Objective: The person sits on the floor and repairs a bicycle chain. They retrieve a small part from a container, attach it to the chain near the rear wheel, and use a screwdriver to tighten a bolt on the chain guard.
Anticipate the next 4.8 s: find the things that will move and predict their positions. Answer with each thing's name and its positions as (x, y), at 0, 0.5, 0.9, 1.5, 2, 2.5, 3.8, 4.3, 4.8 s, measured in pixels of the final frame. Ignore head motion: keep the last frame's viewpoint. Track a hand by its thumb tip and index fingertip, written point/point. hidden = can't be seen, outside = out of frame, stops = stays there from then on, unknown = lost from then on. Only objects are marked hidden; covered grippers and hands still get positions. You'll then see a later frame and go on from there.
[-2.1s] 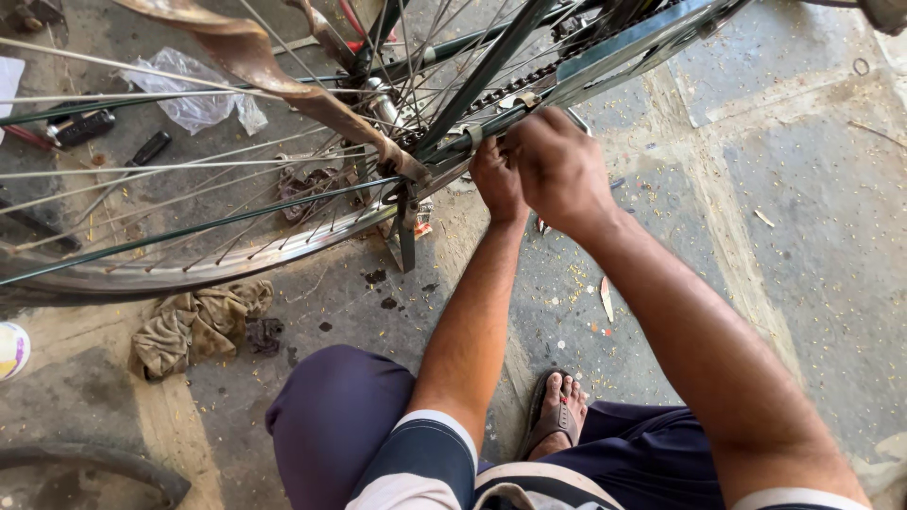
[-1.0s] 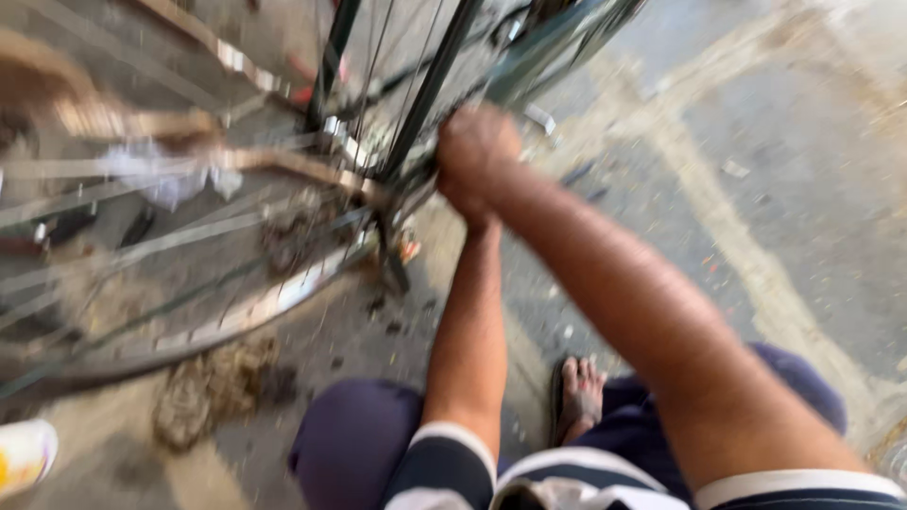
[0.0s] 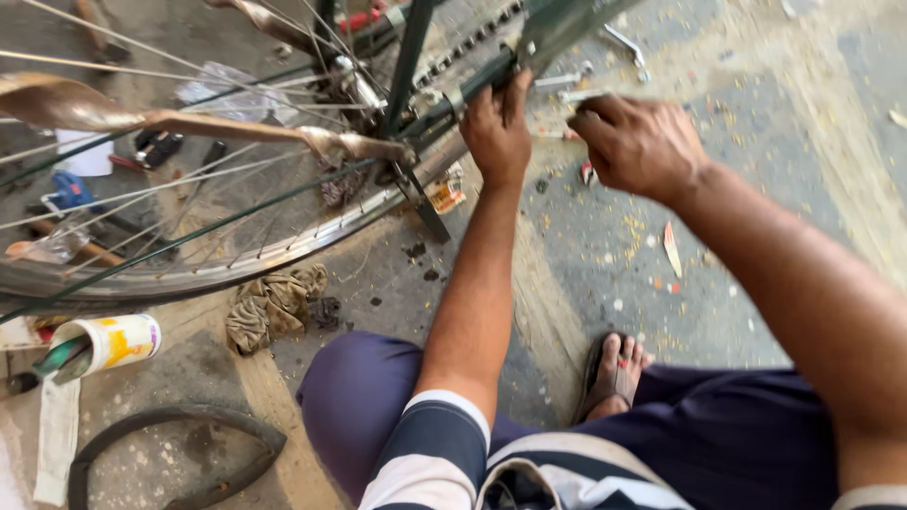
left hand: (524, 69)/(517, 64) (522, 75)/(517, 76) (528, 81)/(524, 86) (532, 84)/(517, 84) (548, 112)/(486, 92) (668, 109)/(638, 62) outside outside outside
right hand: (593, 139)/(577, 127) (594, 158)/(584, 151) (588, 152)/(577, 148) (577, 149)/(571, 148) (565, 141)/(558, 139) (547, 174)/(538, 151) outside unknown

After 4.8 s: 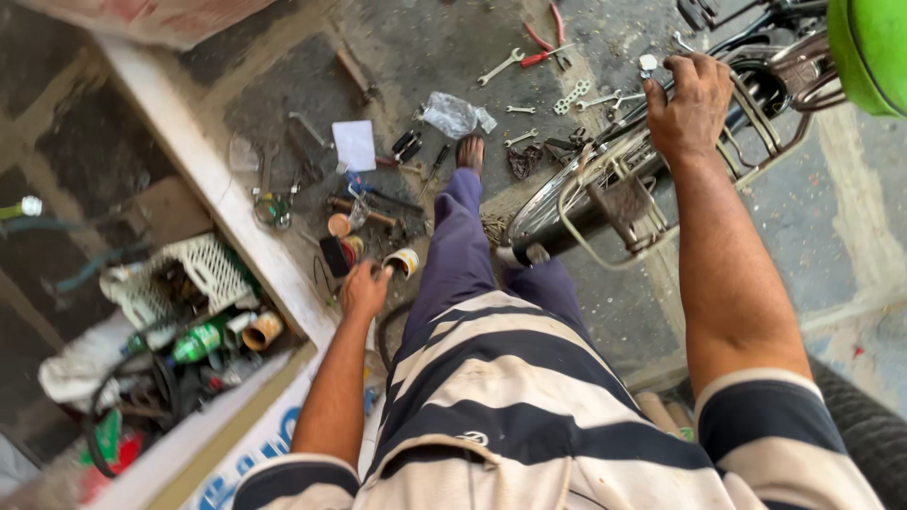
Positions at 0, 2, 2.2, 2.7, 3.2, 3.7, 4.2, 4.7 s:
red-handled screwdriver: (544, 55) (512, 102) (471, 150) (499, 291) (667, 411) (774, 350) (741, 246) (679, 180)
left hand: (392, 268)/(378, 261) (513, 105)/(511, 94) (481, 143)/(482, 136) (491, 271)/(490, 264) (642, 372)/(644, 356) (706, 330)/(705, 318) (657, 256)/(642, 249) (648, 163)/(614, 162)
right hand: (650, 84)/(668, 64) (617, 140)/(653, 128) (615, 118)/(654, 108) (530, 287)/(560, 244) (625, 393)/(627, 388) (738, 347)/(746, 344) (728, 266)/(722, 258) (674, 186)/(662, 183)

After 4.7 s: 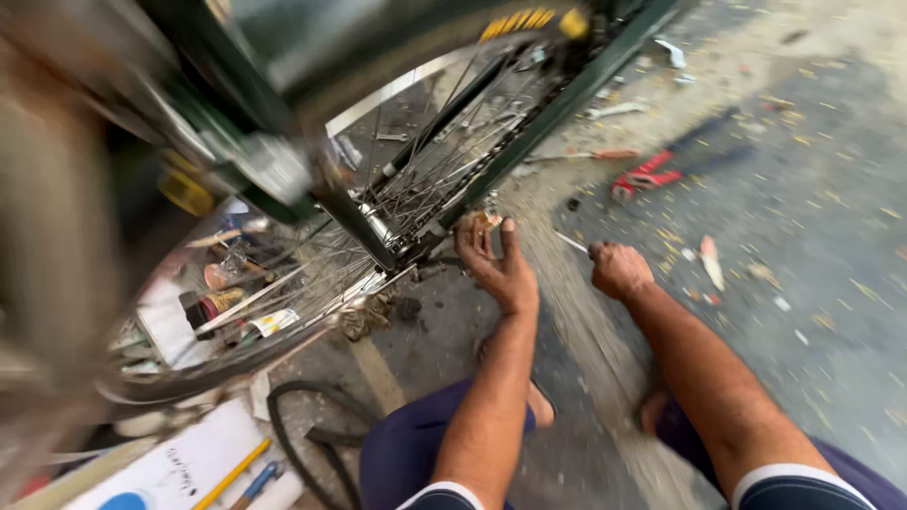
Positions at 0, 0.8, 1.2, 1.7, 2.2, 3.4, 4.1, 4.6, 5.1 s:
red-handled screwdriver: (585, 251) (574, 272) (589, 296) (589, 296) (589, 296) (589, 296) (589, 296) (589, 296) (608, 251)
left hand: (510, 223)/(467, 218) (521, 160)/(510, 142) (533, 152)/(528, 136) (536, 149)/(526, 140) (546, 145)/(530, 134) (576, 131)/(547, 122) (582, 123)/(571, 117) (552, 139)/(553, 147) (545, 140)/(531, 137)
right hand: (593, 257)/(580, 249) (581, 266)/(588, 258) (577, 211)/(576, 201) (476, 180)/(472, 190) (522, 163)/(510, 135) (535, 201)/(540, 146) (523, 184)/(527, 146) (588, 247)/(587, 223) (616, 228)/(620, 228)

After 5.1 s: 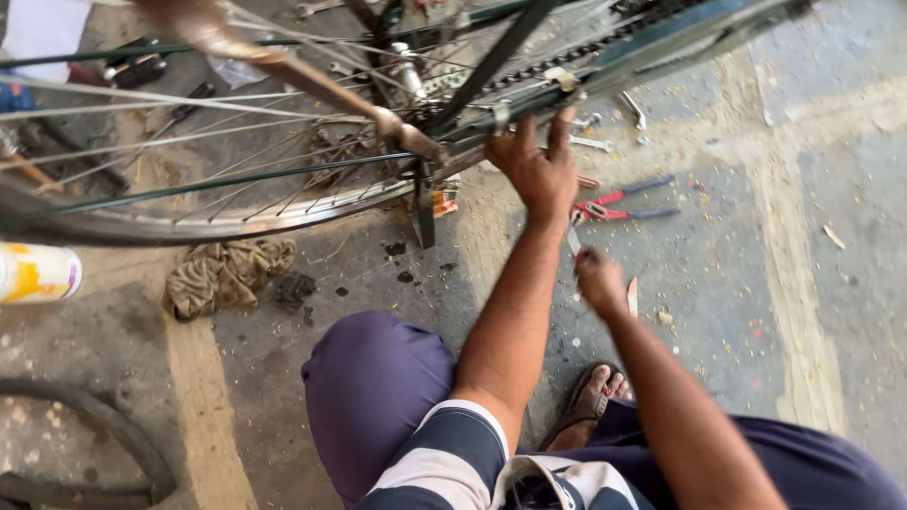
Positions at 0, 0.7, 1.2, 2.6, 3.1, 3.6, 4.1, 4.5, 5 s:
red-handled screwdriver: (578, 256) (603, 186) (596, 191) (593, 187) (594, 185) (591, 184) (591, 184) (578, 191) (586, 190)
left hand: (573, 112)/(546, 113) (577, 127)/(531, 121) (571, 124)/(526, 118) (560, 127)/(516, 120) (559, 128)/(519, 126) (559, 124)/(522, 117) stops
right hand: (574, 244)/(572, 248) (596, 214)/(604, 186) (601, 199)/(592, 187) (587, 197)/(593, 178) (586, 196)/(593, 177) (586, 194)/(590, 178) (586, 192)/(591, 177) (573, 201)/(579, 182) (575, 201)/(587, 178)

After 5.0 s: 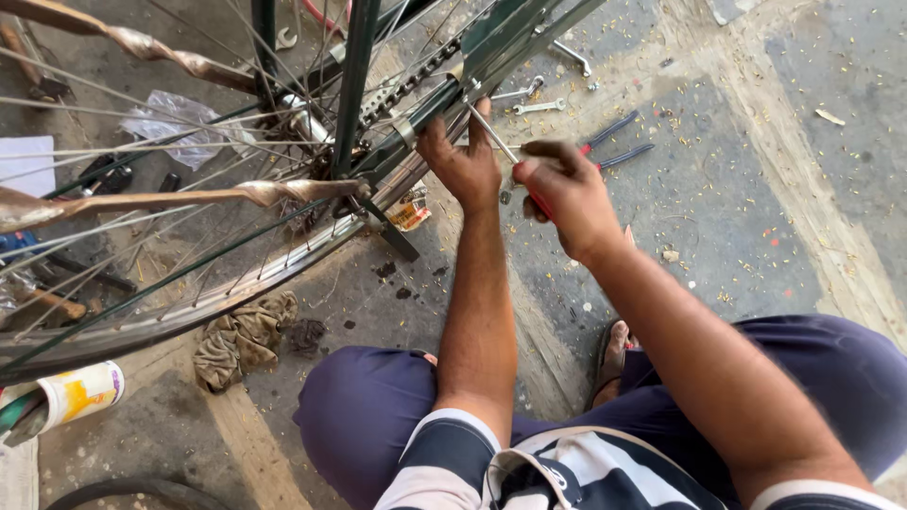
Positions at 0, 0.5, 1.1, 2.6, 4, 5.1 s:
red-handled screwdriver: (519, 166) (517, 163) (545, 163) (512, 162) (522, 271) (529, 306)
left hand: (485, 104)/(450, 107) (484, 102)/(445, 104) (470, 109)/(443, 106) (476, 101)/(436, 118) (480, 90)/(421, 76) (525, 201)/(493, 175)
right hand: (523, 175)/(529, 148) (523, 166)/(525, 152) (547, 167)/(546, 153) (523, 175)/(513, 161) (521, 270)/(517, 262) (557, 235)/(564, 231)

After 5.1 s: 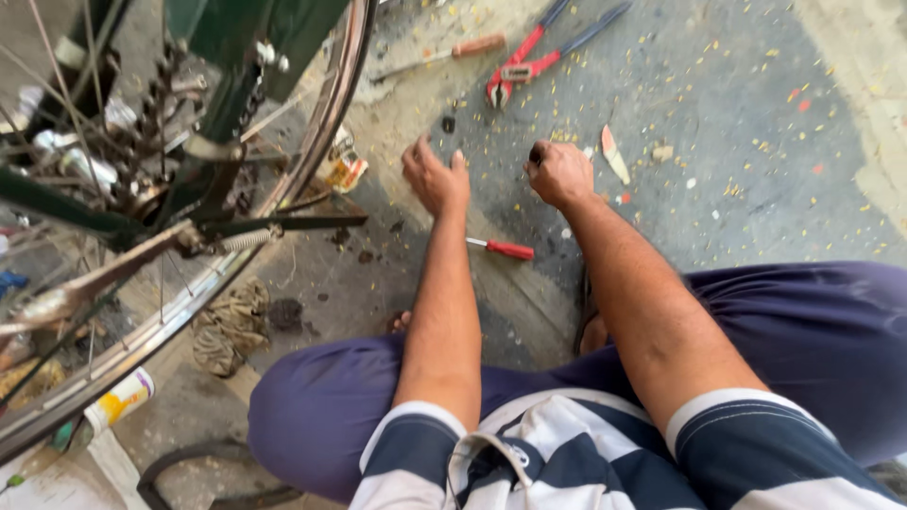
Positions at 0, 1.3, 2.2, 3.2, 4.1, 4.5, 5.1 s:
red-handled screwdriver: (496, 246) (494, 236) (526, 394) hidden hidden hidden hidden
left hand: (464, 127)/(415, 103) (527, 265)/(535, 230) (599, 430)/(562, 376) outside outside outside unknown
right hand: (515, 155)/(524, 148) outside (595, 358)/(629, 339) unknown

